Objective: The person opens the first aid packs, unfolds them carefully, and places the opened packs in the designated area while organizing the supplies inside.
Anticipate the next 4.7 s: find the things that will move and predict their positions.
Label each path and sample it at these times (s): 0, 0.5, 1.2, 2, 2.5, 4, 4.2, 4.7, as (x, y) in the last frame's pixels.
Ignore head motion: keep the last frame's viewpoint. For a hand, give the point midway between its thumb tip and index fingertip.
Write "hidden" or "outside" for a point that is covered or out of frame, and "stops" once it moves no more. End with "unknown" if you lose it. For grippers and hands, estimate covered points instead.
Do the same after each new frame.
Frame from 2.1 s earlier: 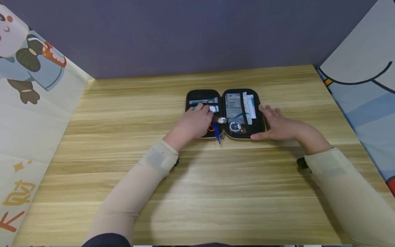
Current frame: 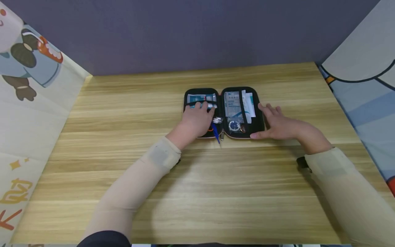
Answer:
shiny silver metal tool: (216, 120) (216, 119) (208, 105) (207, 106) (208, 107) (203, 116) (203, 116) (202, 107)
left hand: (213, 116) (210, 118) (206, 104) (202, 103) (199, 110) (200, 115) (198, 114) (192, 110)

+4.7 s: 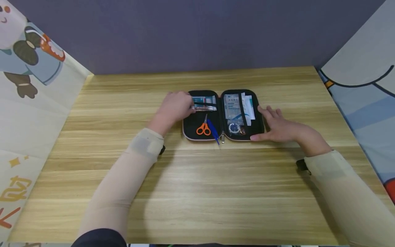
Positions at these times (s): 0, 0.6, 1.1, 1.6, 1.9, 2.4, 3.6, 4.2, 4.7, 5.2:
shiny silver metal tool: (204, 108) (206, 108) (204, 104) (205, 108) (205, 108) (204, 105) (203, 99) (203, 101) (203, 100) hidden
left hand: (194, 111) (198, 108) (199, 101) (197, 108) (196, 108) (197, 106) (198, 94) (199, 95) (201, 97) (230, 116)

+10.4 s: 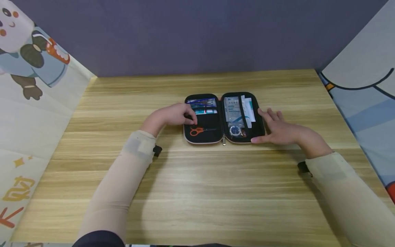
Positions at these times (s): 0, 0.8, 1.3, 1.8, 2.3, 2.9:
blue tweezers: (201, 104) (201, 104) (202, 103) (199, 99) (201, 98) (209, 121)
left hand: (196, 124) (198, 114) (202, 104) (199, 100) (204, 95) (213, 120)

